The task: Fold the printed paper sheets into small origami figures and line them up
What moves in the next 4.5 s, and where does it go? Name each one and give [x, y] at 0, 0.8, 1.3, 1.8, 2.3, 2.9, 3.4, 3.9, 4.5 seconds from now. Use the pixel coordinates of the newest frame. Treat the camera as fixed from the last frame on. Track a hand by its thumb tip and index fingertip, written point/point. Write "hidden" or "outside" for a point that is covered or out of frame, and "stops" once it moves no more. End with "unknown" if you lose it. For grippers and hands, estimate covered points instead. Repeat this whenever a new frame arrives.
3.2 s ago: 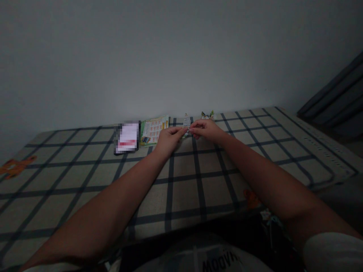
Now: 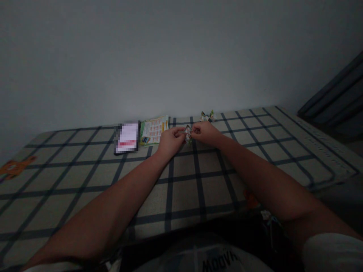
small printed paper origami figure: [188, 134] [187, 133] [185, 131] [193, 129] [195, 131] [193, 130] [196, 125] [194, 118] [193, 117]
left hand: [186, 135]/[187, 130] [186, 135]/[187, 131] [184, 132]/[183, 127] [184, 130]/[182, 123] [181, 130]/[182, 124] [182, 131]/[184, 127] stops
right hand: [191, 135]/[195, 136] [190, 135]/[194, 137] [187, 132]/[192, 137] [197, 129]/[202, 136] [193, 137]/[199, 136] [197, 137]/[196, 135] [198, 135]/[198, 130] [196, 123]/[198, 124] [194, 124]/[196, 121]

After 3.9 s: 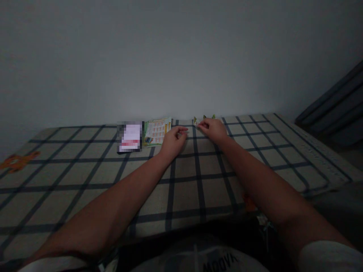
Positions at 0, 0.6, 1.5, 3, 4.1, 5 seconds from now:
green and white printed paper sheet: [157, 131] [157, 131] [160, 128] [177, 125] [181, 127] [183, 135]
left hand: [185, 134]/[188, 131] [185, 134]/[187, 130] [174, 144]/[172, 136] [172, 124]/[172, 126] [180, 129]/[177, 128] [175, 129]/[176, 136]
right hand: [199, 126]/[200, 127] [196, 127]/[198, 124] [185, 138]/[189, 142] [192, 120]/[190, 115] [188, 122]/[190, 120] [188, 128]/[191, 129]

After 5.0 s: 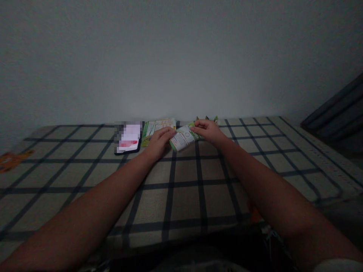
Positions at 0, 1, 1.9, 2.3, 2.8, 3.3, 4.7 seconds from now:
green and white printed paper sheet: [184, 137] [190, 142] [191, 142] [191, 142] [186, 136] stops
left hand: [176, 130]/[177, 137] [185, 139]/[184, 137] [186, 139]/[184, 138] [185, 139]/[184, 139] [183, 136]/[179, 138] [179, 132]/[176, 135] [182, 135]/[180, 136]

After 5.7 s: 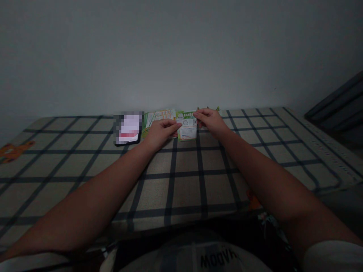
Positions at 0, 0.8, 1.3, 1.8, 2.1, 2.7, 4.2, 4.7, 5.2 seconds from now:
green and white printed paper sheet: [187, 125] [187, 126] [185, 124] [183, 121] [183, 121] [184, 114] [180, 110] [186, 112] [189, 109]
left hand: [184, 125]/[180, 127] [183, 125]/[178, 129] [180, 123]/[176, 126] [179, 120]/[175, 124] [177, 119]/[176, 121] [179, 121]/[177, 124] [176, 118]/[175, 121] [176, 118]/[177, 127] [182, 125]/[180, 131]
right hand: [192, 113]/[194, 118] [192, 110]/[199, 118] [188, 118]/[196, 121] [188, 121]/[193, 126] [187, 120]/[193, 124] [189, 116]/[193, 120] [188, 123]/[190, 124] [190, 114]/[196, 122] [193, 112]/[195, 118]

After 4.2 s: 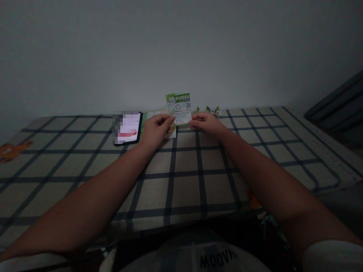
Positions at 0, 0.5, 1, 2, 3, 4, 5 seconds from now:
green and white printed paper sheet: [179, 110] [185, 111] [188, 108] [182, 115] [177, 110] [178, 111] [185, 119]
left hand: [175, 118]/[174, 121] [175, 118]/[176, 127] [181, 125]/[180, 130] [178, 120]/[176, 126] [172, 116]/[174, 122] [175, 117]/[173, 126] [181, 124]/[178, 130]
right hand: [187, 123]/[190, 123] [189, 114]/[195, 121] [192, 112]/[194, 118] [187, 118]/[190, 123] [188, 121]/[190, 126] [187, 121]/[191, 127] [191, 111]/[193, 117]

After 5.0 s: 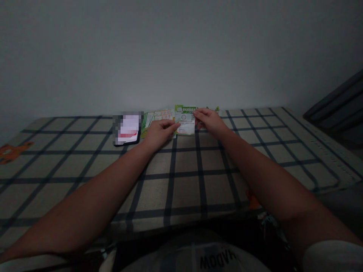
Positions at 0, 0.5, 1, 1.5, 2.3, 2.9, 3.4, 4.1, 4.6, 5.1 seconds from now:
green and white printed paper sheet: [185, 120] [187, 122] [187, 122] [184, 120] [177, 117] [178, 116] [177, 121] [182, 132] stops
left hand: [181, 124]/[178, 131] [183, 127]/[180, 133] [183, 126]/[179, 132] [179, 123]/[175, 131] [175, 119]/[171, 129] [173, 121]/[175, 122] [176, 121]/[176, 120] [184, 127]/[182, 126] [183, 128]/[182, 129] [183, 126]/[182, 125]
right hand: [191, 112]/[193, 118] [192, 111]/[195, 116] [195, 106]/[195, 114] [188, 118]/[192, 122] [186, 121]/[185, 123] [187, 124]/[185, 124] [185, 124]/[185, 123] [183, 127]/[186, 127] stops

